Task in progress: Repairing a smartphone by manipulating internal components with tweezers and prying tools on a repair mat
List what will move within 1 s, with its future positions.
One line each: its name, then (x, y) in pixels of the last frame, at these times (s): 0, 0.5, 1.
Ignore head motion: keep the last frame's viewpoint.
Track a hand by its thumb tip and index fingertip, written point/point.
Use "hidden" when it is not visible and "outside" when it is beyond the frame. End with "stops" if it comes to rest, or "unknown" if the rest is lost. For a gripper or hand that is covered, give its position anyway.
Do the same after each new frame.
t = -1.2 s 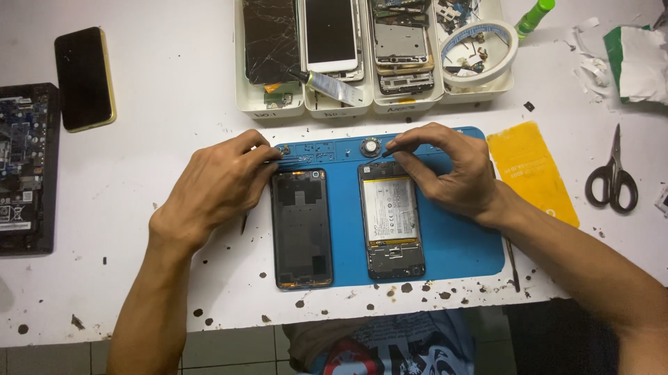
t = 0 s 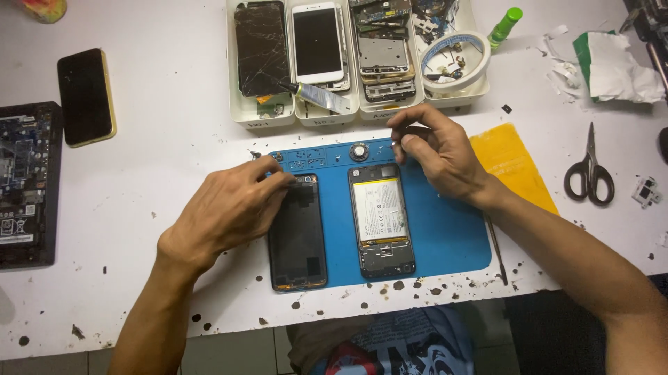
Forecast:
metal tweezers: (297, 184) (318, 204) (307, 198)
left hand: (281, 189)/(288, 186) (304, 207)/(305, 207) (298, 215)/(297, 201)
right hand: (406, 138)/(392, 123) (407, 143)/(392, 148) (423, 166)/(409, 161)

